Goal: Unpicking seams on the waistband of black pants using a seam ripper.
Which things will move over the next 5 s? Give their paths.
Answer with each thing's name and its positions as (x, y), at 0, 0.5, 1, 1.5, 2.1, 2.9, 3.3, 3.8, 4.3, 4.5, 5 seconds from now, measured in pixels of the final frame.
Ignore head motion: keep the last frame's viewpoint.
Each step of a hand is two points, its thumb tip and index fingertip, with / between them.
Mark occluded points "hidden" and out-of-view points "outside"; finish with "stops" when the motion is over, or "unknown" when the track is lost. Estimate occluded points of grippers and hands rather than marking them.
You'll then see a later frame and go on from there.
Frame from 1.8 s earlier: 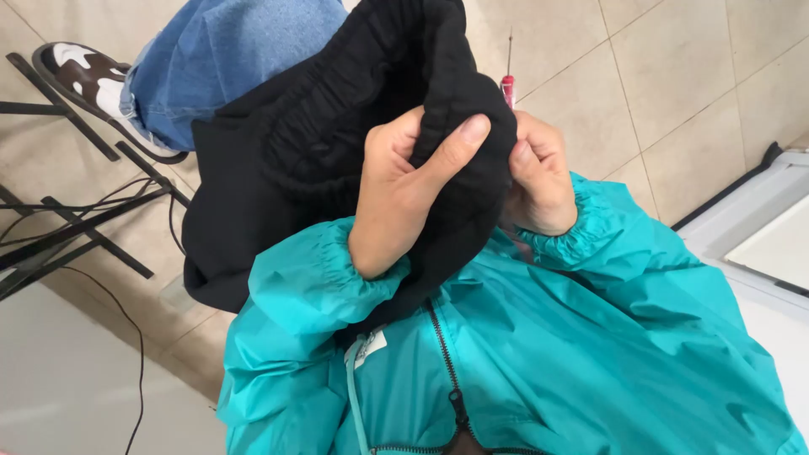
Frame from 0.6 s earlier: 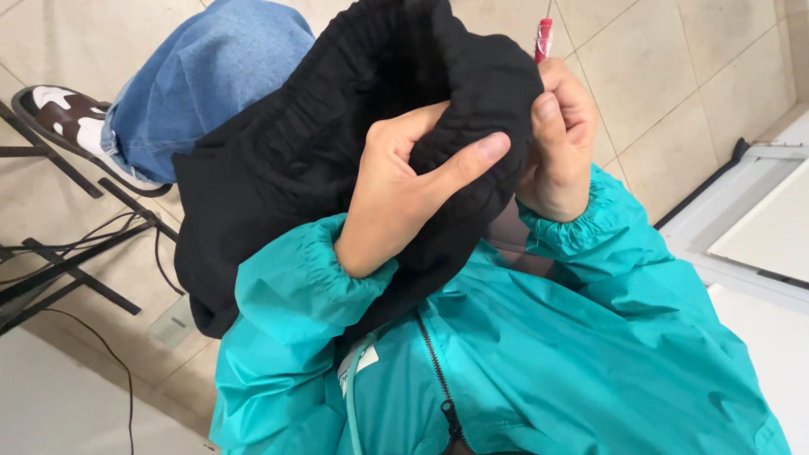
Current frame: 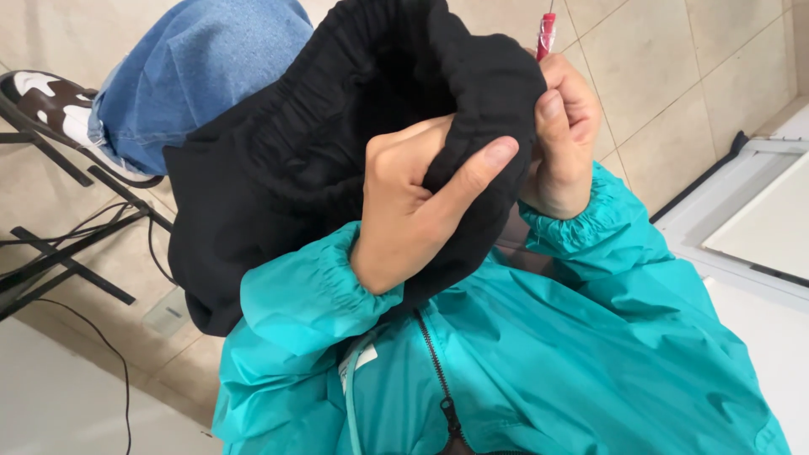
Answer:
black pants: (341, 158) (341, 157) (303, 167) (298, 168) (291, 169) (285, 153) (409, 155) (425, 221) (390, 77) (403, 96) (391, 70)
red and clear seam ripper: (546, 35) (562, 12) (590, 132) (571, 131) (558, 198) (527, 14) outside hidden hidden hidden (512, 31)
left hand: (506, 147)/(498, 151) (496, 175)/(488, 182) (438, 124)/(445, 114) (428, 142)/(445, 133) (412, 136)/(430, 127) (483, 135)/(447, 130) (330, 322)/(319, 277) outside (369, 176)/(327, 157) (433, 92)/(354, 78) (397, 28)/(372, 74)
right hand: (550, 99)/(525, 114) (557, 64)/(541, 54) (680, 109)/(591, 123) (624, 139)/(589, 105) (457, 138)/(450, 155) (459, 190)/outside outside unknown

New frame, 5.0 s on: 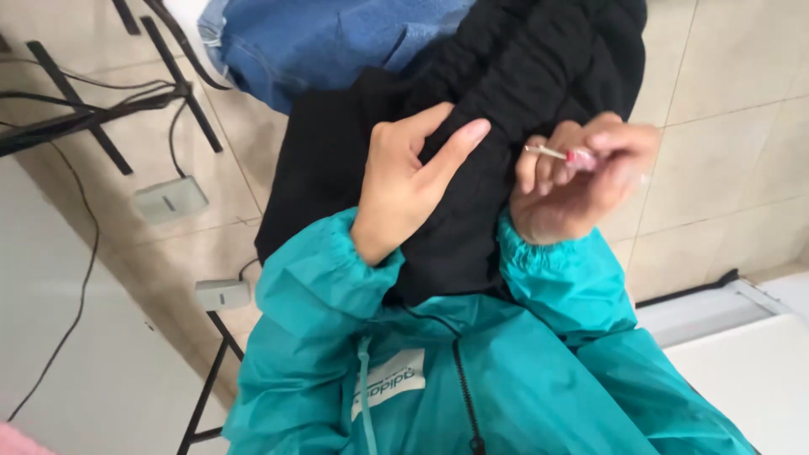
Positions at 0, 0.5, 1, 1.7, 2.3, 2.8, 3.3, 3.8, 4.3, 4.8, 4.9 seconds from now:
black pants: (461, 152) (454, 117) (457, 130) (439, 141) (430, 148) (414, 151) (412, 160) (401, 157) (414, 150) (424, 152) (431, 149)
red and clear seam ripper: (582, 159) (569, 186) (575, 179) (532, 126) (555, 82) (573, 57) (580, 52) (514, 213) (515, 191) (549, 203) (524, 179)
left hand: (482, 121)/(442, 147) (478, 126)/(445, 154) (482, 141)/(445, 144) (430, 220)/(435, 173) (398, 234)/(411, 209) (378, 268)/(393, 241) (390, 248)/(397, 220) (419, 238)/(392, 217) (433, 225)/(426, 205) (434, 221)/(424, 192) (439, 219)/(430, 191)
right hand: (625, 162)/(584, 153) (568, 191)/(581, 173) (580, 175)/(590, 160) (446, 176)/(496, 155) (478, 114)/(530, 116) (502, 97)/(549, 96) (519, 96)/(555, 92) (446, 243)/(458, 222) (469, 210)/(475, 205) (483, 226)/(502, 209) (447, 229)/(481, 200)

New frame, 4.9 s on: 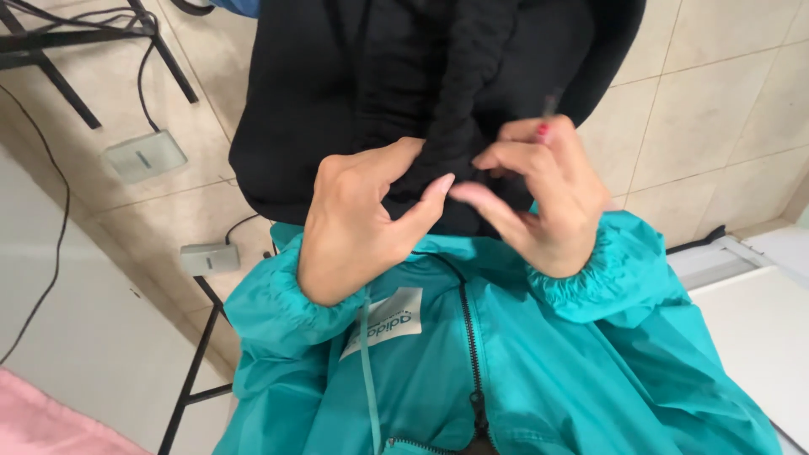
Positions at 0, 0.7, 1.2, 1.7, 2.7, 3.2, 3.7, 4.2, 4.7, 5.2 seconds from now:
black pants: (436, 101) (444, 112) (441, 125) (470, 87) (467, 84) (468, 66) (519, 62) (488, 199) (394, 164) (469, 108)
red and clear seam ripper: (544, 131) (569, 140) (510, 46) (616, 138) (646, 113) (548, 124) (510, 137) (591, 4) (411, 297) hidden
left hand: (448, 182)/(436, 150) (448, 165)/(430, 133) (424, 176)/(430, 134) (433, 192)/(458, 194) (478, 189)/(491, 170) (480, 179)/(493, 167) (410, 215)/(419, 208) unknown
right hand: (455, 195)/(495, 158) (488, 168)/(520, 152) (539, 136)/(517, 101) (525, 207)/(554, 164) (565, 127)/(577, 134) (508, 159)/(516, 150) (502, 191)/(507, 167) (608, 21)/(612, 39) (432, 306)/(435, 303) (522, 184)/(511, 178)

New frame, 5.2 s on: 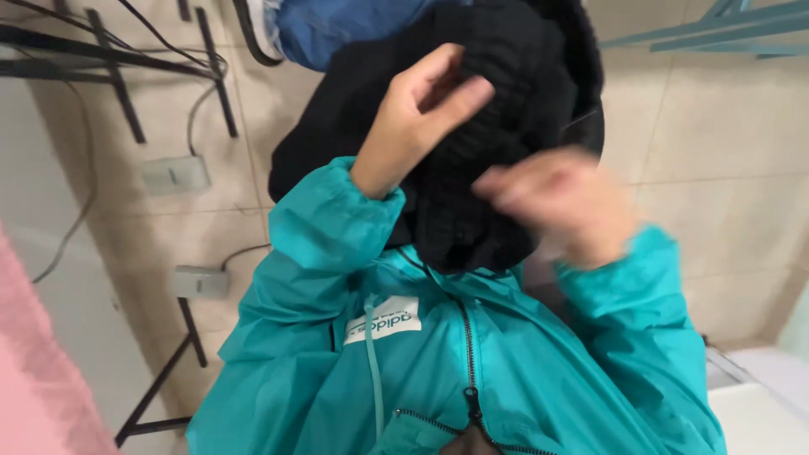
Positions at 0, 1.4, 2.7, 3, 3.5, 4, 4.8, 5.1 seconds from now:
black pants: (468, 139) (432, 112) (466, 171) (468, 130) (447, 143) (420, 150) (416, 148) (405, 150)
red and clear seam ripper: hidden (569, 101) hidden (664, 105) (544, 92) (523, 111) (496, 127) (476, 134)
left hand: (481, 90)/(482, 80) (513, 146)/(508, 119) (319, 215)/(318, 171) (421, 165)/(396, 127) (452, 162)/(433, 139) (413, 198)/(401, 197) (439, 182)/(423, 167) (424, 189)/(430, 176)
right hand: (505, 203)/(496, 198) (521, 146)/(537, 126) unknown

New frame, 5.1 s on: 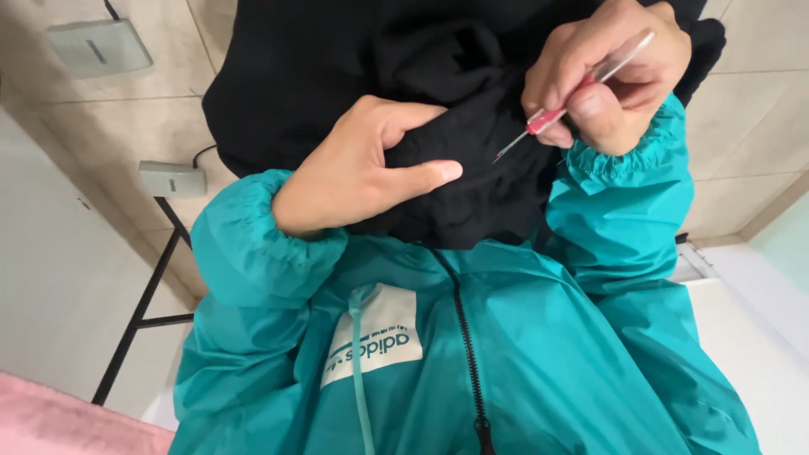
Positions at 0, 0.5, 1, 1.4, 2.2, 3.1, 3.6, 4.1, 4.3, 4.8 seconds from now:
black pants: (442, 101) (428, 103) (425, 105) (433, 71) (502, 65) (602, 58) (537, 84) (525, 69) stops
red and clear seam ripper: (566, 104) (548, 115) (545, 121) (698, 90) (657, 205) outside (770, 100) (704, 101) (688, 100) (689, 104)
left hand: (458, 176)/(472, 147) (449, 190)/(467, 155) (441, 195)/(457, 146) (487, 175)/(494, 143) (546, 279)/(568, 231) (619, 95)/(622, 54) (549, 98)/(568, 65) (541, 82)/(538, 80) (535, 82)/(535, 74) (527, 86)/(530, 71)
right hand: (590, 101)/(563, 88) (561, 99)/(552, 87) (553, 107)/(553, 105) (774, 172)/(694, 137) (599, 190)/(634, 200) outside/(755, 141) (806, 111)/(770, 87) (772, 73)/(726, 78) (758, 66)/(712, 79) (758, 67)/(714, 77)

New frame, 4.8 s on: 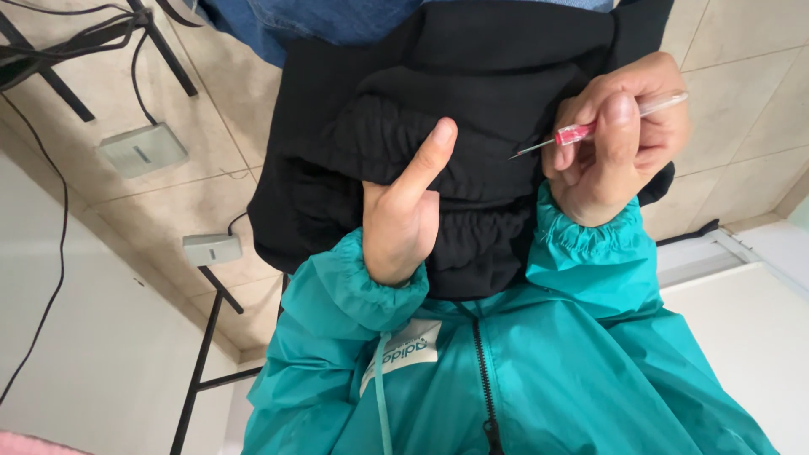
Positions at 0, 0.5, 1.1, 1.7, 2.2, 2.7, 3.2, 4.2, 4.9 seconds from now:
red and clear seam ripper: (589, 130) (589, 132) (585, 132) (591, 131) (587, 130) (584, 133) (576, 139) (565, 150) (553, 153)
left hand: (451, 142)/(452, 129) (447, 140)/(446, 119) (449, 140)/(452, 133) (448, 156)/(460, 129) (453, 147)/(459, 129) (452, 142)/(459, 140) (454, 142)/(456, 144) (457, 145)/(460, 135) (466, 141)/(471, 134)
right hand: (628, 95)/(607, 103) (629, 98)/(605, 108) (623, 96)/(598, 109) (630, 92)/(599, 112) (624, 93)/(596, 114) (618, 97)/(594, 114) (605, 102)/(581, 127) (589, 136)/(568, 133) (567, 131)/(554, 140)

